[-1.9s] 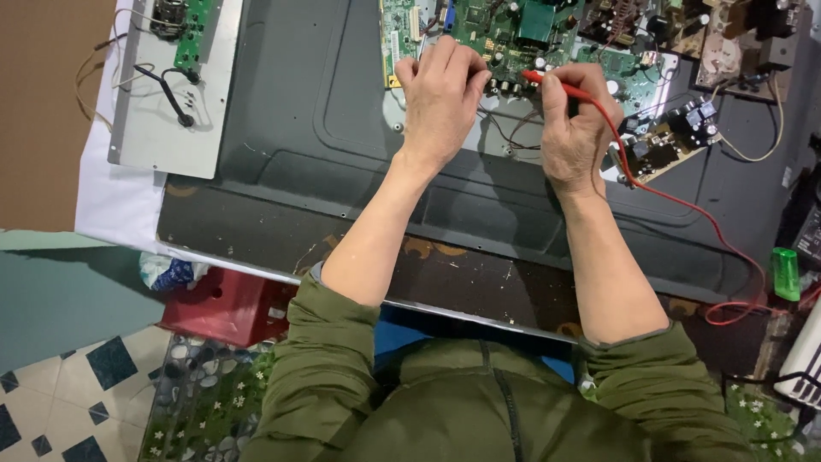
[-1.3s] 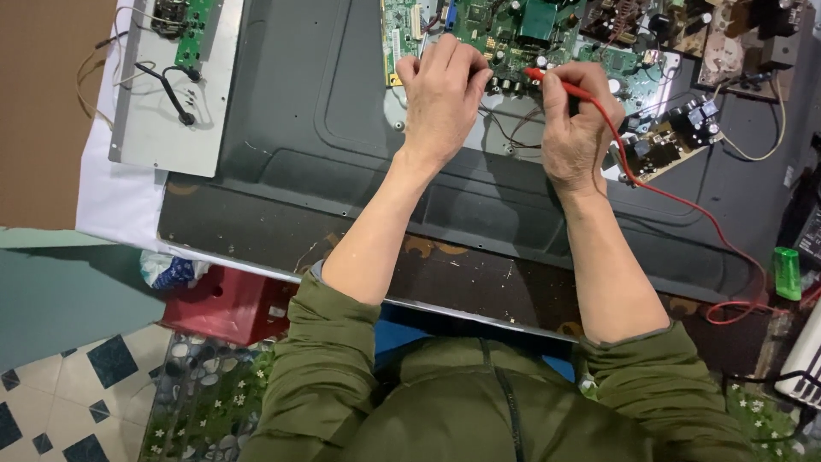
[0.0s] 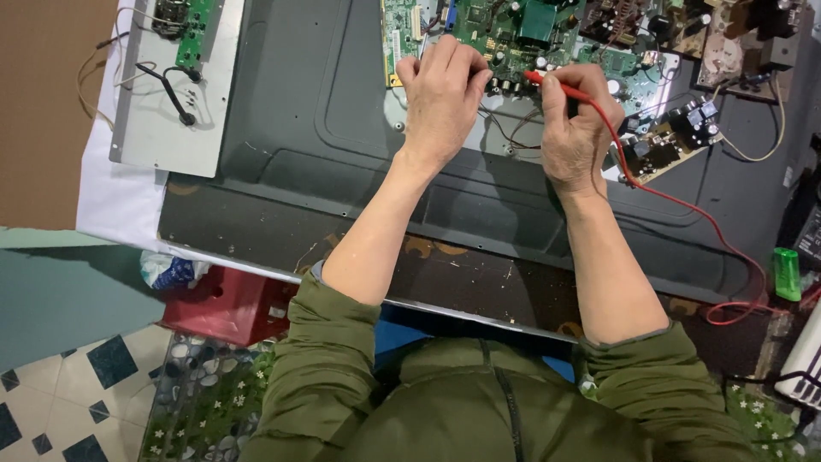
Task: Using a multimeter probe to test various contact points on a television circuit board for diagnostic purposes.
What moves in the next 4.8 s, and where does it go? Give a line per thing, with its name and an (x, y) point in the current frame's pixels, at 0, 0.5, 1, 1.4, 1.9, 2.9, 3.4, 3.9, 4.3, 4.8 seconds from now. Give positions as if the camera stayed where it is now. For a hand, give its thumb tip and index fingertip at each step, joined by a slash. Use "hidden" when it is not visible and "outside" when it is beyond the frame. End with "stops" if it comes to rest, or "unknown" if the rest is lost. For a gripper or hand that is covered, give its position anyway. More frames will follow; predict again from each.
red multimeter probe: (558, 86) (558, 87) (558, 87) (556, 85) (551, 90) (551, 95) (552, 88) (551, 88) (557, 89) (544, 69)
left hand: (485, 68)/(482, 75) (484, 69)/(480, 74) (484, 70)/(482, 74) (483, 69)/(481, 75) (485, 69)/(481, 75) (485, 68)/(483, 75) (457, 51)/(469, 45) (469, 61)/(470, 66) (481, 71)/(475, 67) (486, 72)/(478, 62)
right hand: (551, 76)/(548, 82) (551, 75)/(548, 82) (549, 76)/(546, 83) (550, 75)/(548, 78) (541, 81)/(539, 84) (543, 84)/(539, 86) (544, 81)/(545, 80) (545, 81)/(545, 81) (556, 78)/(550, 84) (536, 60)/(530, 62)

